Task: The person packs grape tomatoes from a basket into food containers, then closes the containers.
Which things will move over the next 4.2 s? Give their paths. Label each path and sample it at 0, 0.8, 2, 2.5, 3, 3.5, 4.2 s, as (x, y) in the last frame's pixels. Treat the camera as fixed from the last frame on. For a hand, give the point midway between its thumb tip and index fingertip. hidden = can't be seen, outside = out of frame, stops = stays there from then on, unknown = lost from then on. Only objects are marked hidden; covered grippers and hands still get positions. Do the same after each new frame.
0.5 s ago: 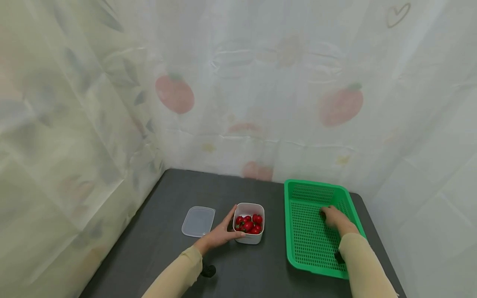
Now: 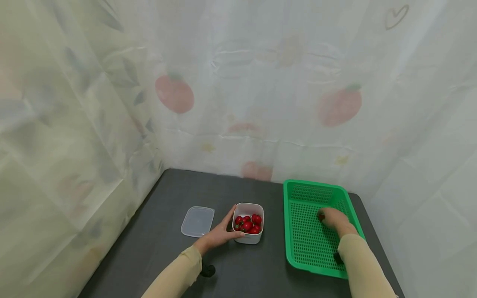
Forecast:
red grape tomato: (320, 216) (312, 206) (268, 202) (255, 209) (251, 212) stops
right hand: (317, 219) (306, 208) (261, 204) (249, 212) (246, 214) (245, 212) (236, 208)

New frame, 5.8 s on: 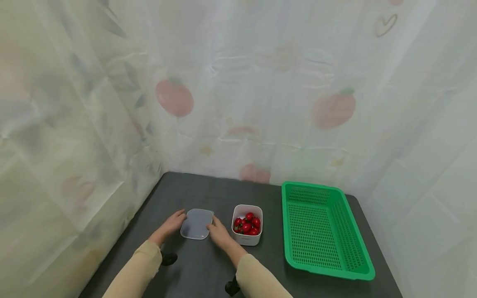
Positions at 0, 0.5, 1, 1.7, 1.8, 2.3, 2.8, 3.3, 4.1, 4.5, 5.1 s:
translucent square plastic lid: (197, 224) (195, 225) (201, 203) (239, 194) (243, 195) (246, 203) (247, 213) (247, 218) stops
left hand: (178, 214) (177, 214) (179, 196) (219, 193) (223, 195) (227, 204) (229, 217) (230, 224) stops
right hand: (204, 221) (201, 219) (208, 203) (246, 198) (249, 199) (253, 206) (254, 216) (254, 223) stops

